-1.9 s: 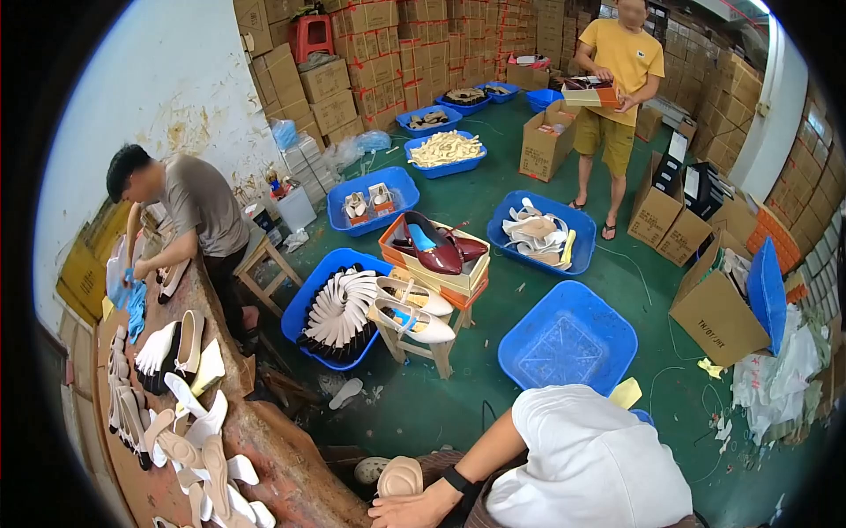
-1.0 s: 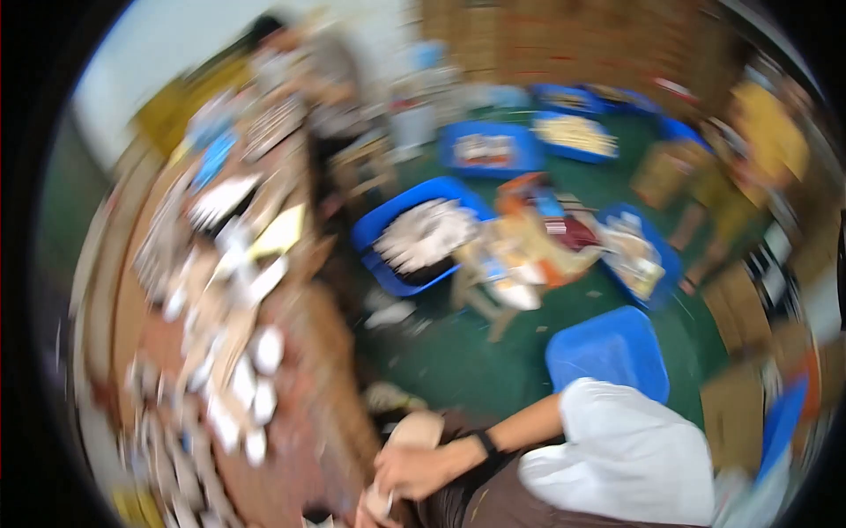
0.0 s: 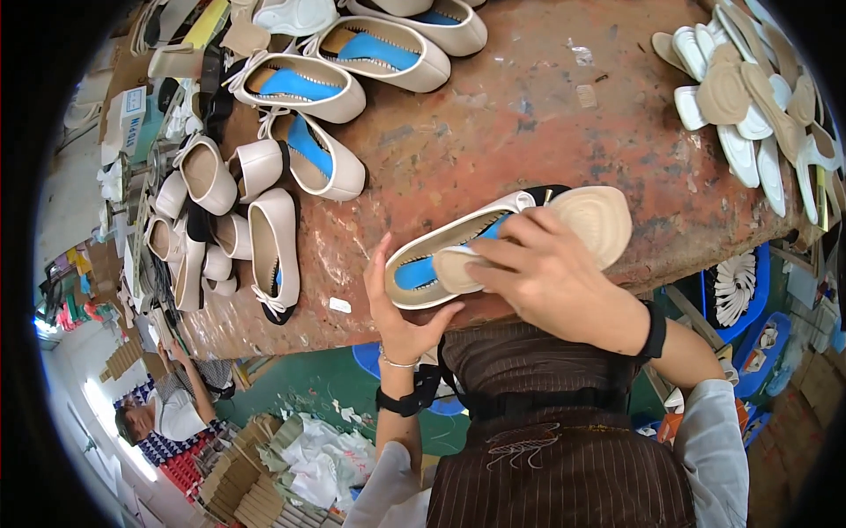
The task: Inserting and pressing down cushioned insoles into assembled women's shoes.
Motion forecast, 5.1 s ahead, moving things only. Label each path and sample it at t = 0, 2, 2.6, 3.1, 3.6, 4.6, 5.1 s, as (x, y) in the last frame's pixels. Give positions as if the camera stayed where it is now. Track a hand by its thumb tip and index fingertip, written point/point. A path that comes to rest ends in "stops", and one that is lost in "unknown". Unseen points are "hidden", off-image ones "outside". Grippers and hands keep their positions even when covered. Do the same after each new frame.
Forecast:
cream ballet flat with black toe: (463, 248) (519, 206) (519, 210) (517, 210) (411, 262) hidden hidden
cream ballet flat with black toe: (293, 87) (293, 87) (293, 87) (293, 87) (293, 87) (393, 170) (458, 245)
beige and white cushioned insole: (535, 242) (534, 264) (519, 226) (519, 210) hidden hidden hidden
beige and white cushioned insole: hidden hidden hidden hidden (782, 114) (797, 192) (532, 232)
left hand: (466, 300)/(383, 246) (555, 318)/(547, 294) (559, 317)/(549, 296) (557, 321)/(548, 297) (412, 369)/(403, 336) (430, 299)/(391, 285) (440, 303)/(419, 288)
right hand: (498, 290)/(483, 264) (550, 286)/(538, 255) (517, 235)/(498, 191) (508, 224)/(495, 173) (739, 141)/(747, 114) unknown

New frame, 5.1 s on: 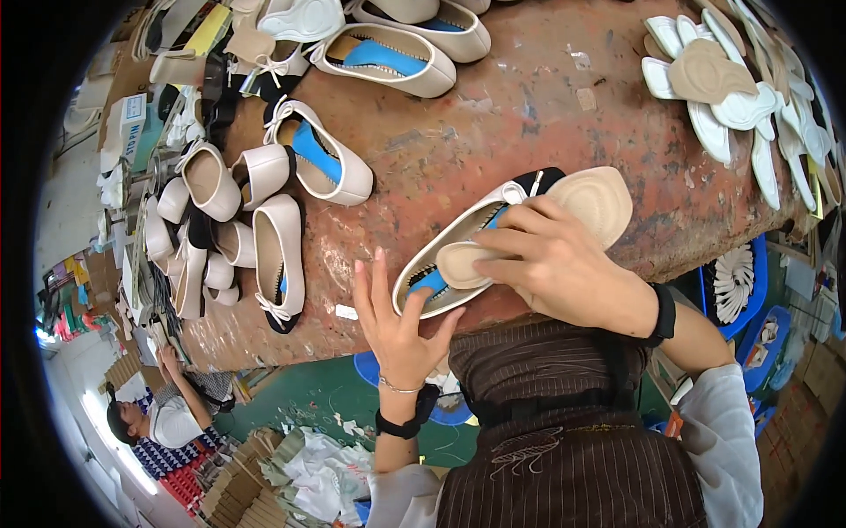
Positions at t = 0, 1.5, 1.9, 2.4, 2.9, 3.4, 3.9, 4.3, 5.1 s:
cream ballet flat with black toe: (465, 248) (472, 248) (475, 240) (501, 235) (498, 233) (503, 226) (498, 225) (187, 251) (134, 240)
cream ballet flat with black toe: (387, 61) (387, 61) (387, 61) (387, 61) (387, 61) (387, 61) (387, 61) (387, 61) (452, 162)
beige and white cushioned insole: (539, 231) (500, 239) (490, 232) (502, 227) (497, 252) (502, 254) (500, 269) (170, 256) hidden
beige and white cushioned insole: hidden hidden hidden hidden hidden (712, 75) (712, 75) (704, 77) (680, 122)
left hand: (449, 307)/(427, 292) (442, 307)/(422, 269) (437, 297)/(425, 282) (511, 249)/(474, 218) (525, 270)/(449, 215) (538, 305)/(456, 264) (526, 298)/(458, 259) (221, 303)/(187, 308) (488, 232)/(449, 210)
right hand: (517, 276)/(495, 262) (452, 322)/(431, 302) (487, 292)/(464, 279) (517, 261)/(541, 180) (501, 236)/(509, 182) (490, 241)/(488, 186) (479, 219)/(485, 175) (739, 89)/(738, 89) (688, 120)/(672, 89)

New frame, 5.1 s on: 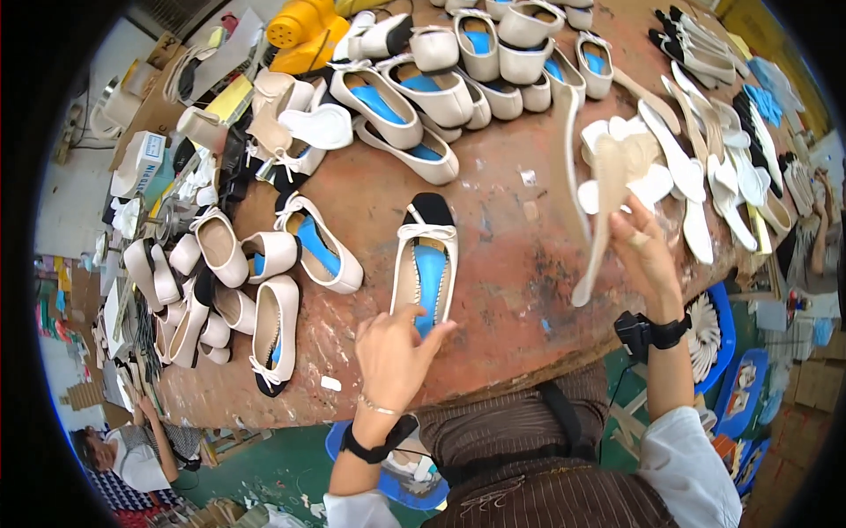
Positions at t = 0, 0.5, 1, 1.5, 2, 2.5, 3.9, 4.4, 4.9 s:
cream ballet flat with black toe: (426, 264) (428, 285) (428, 285) (429, 322) (419, 351) (427, 352) (436, 316) (440, 313) (437, 321)
beige and white cushioned insole: (601, 218) (709, 288) (729, 315) (593, 300) (449, 343) (453, 348) (444, 323) stops
beige and white cushioned insole: (568, 165) (702, 185) (549, 208) (534, 219) stops
left hand: (451, 318)/(422, 301) (589, 218)/(590, 212) (573, 220)/(533, 203) (408, 375)/(407, 366) (430, 398)/(332, 364) (433, 404)/(331, 371) (476, 393)/(468, 375) (481, 393)/(471, 377) (474, 400)/(468, 383)
right hand: (607, 215)/(597, 191) (717, 282)/(711, 240) (768, 285)/(750, 234) (616, 294)/(588, 249) (422, 389)/(411, 378) (422, 388)/(407, 375) (438, 330)/(421, 307) (441, 335)/(422, 295) (437, 326)/(427, 308)

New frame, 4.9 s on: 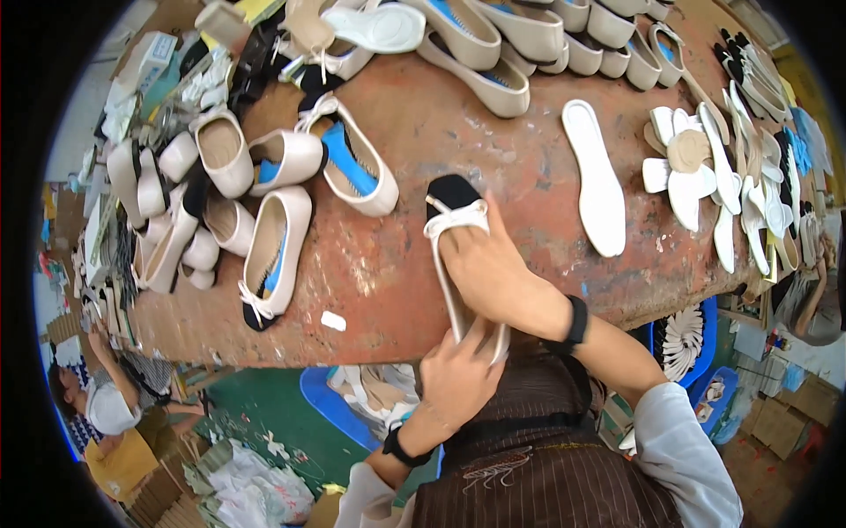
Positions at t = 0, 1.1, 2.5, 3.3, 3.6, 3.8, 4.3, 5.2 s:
cream ballet flat with black toe: (465, 264) (142, 174) stops
cream ballet flat with black toe: (459, 29) (476, 90) (460, 284) (479, 252) (480, 252) (487, 248) (483, 251) (374, 245)
beige and white cushioned insole: (464, 271) (143, 180) stops
beige and white cushioned insole: (595, 177) (682, 271) (483, 283) (490, 271) (480, 267) (487, 252) (484, 266) (359, 243)
left hand: (498, 359)/(496, 339) (485, 130)/(449, 137) (430, 334)/(390, 280) (504, 342)/(499, 312) (506, 344)/(499, 320) (508, 345)/(501, 322) (509, 343)/(503, 314) (380, 367)/(363, 322)
right hand: (470, 270)/(460, 248) (721, 253)/(677, 231) (429, 340)/(411, 323) (496, 280)/(489, 250) (486, 265)/(477, 233) (495, 279)/(478, 228) (481, 264)/(478, 211) (690, 140)/(699, 156)

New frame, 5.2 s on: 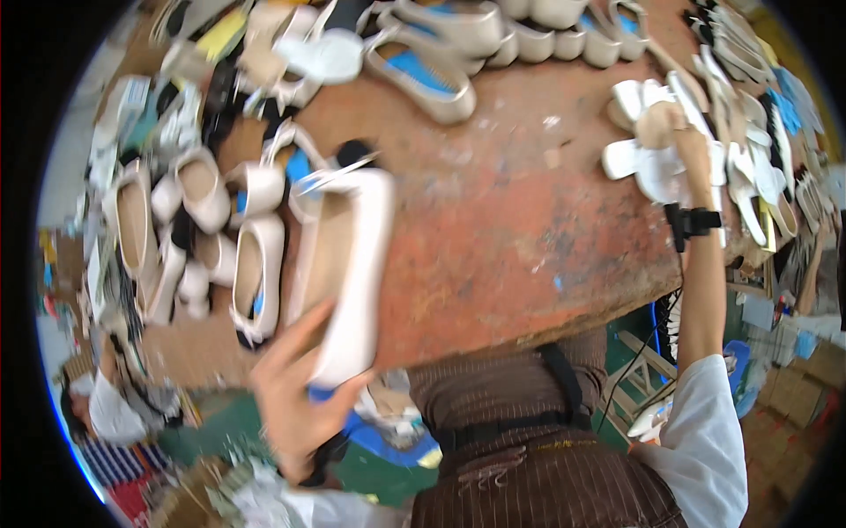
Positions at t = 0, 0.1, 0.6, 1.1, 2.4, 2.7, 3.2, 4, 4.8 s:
cream ballet flat with black toe: (340, 264) (231, 250) (146, 224) stops
cream ballet flat with black toe: (423, 77) (423, 77) (423, 77) (423, 77) (400, 312) (404, 308) (407, 309) (439, 280) (444, 264)
beige and white cushioned insole: (324, 264) (204, 251) hidden hidden hidden hidden hidden hidden hidden
beige and white cushioned insole: (660, 125) (652, 128) (630, 146) (635, 193) (440, 294) (429, 303) (431, 309) (431, 271) (441, 287)
bunch of white insoles: (648, 143) (646, 136) (642, 158) (628, 211) (590, 148) stops
left hand: (354, 378)/(333, 338) (250, 368)/(221, 326) (386, 144)/(379, 98) (596, 150)/(580, 150) (408, 355)/(322, 313) (412, 363)/(298, 324) (407, 376)/(315, 312) (454, 346)/(422, 315) (479, 353)/(469, 333)
right hand: (665, 113)/(678, 128) (654, 111)/(672, 131) (643, 143)/(656, 128) (675, 181)/(669, 156) (421, 345)/(406, 328) (401, 352)/(389, 337) (403, 352)/(385, 333) (442, 222)/(441, 190) (445, 274)/(423, 232)

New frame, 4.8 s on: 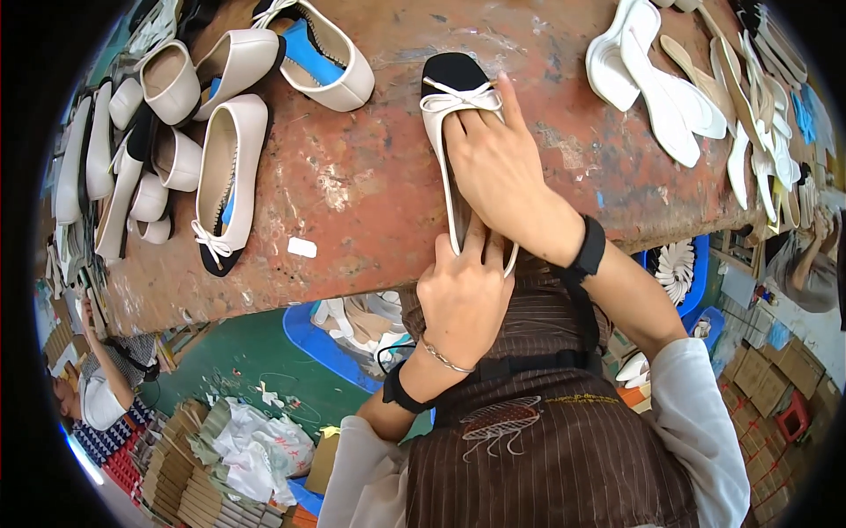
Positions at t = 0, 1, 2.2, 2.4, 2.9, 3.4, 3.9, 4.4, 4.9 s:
cream ballet flat with black toe: (467, 161) hidden (77, 165) stops
cream ballet flat with black toe: outside outside outside (448, 175) (414, 205) (433, 200) (431, 200) (469, 160) (470, 161)
beige and white cushioned insole: (660, 95) (648, 98) (719, 206) (690, 168) (456, 185) (458, 193) (450, 191) (476, 181) (467, 163)
left hand: (503, 271)/(494, 245) (74, 259)/(52, 249) (559, 35)/(523, 26) (416, 266)/(396, 262) (433, 272)/(299, 227) (435, 288)/(313, 217) (385, 245)/(366, 223) (510, 273)/(497, 244) (515, 273)/(502, 244)
right hand: (475, 170)/(454, 115) (644, 104)/(655, 77) (745, 190)/(711, 167) (679, 207)/(674, 169) (423, 255)/(395, 237) (421, 254)/(396, 239) (446, 241)/(435, 229) (494, 182)/(480, 153) (477, 180)/(457, 129)

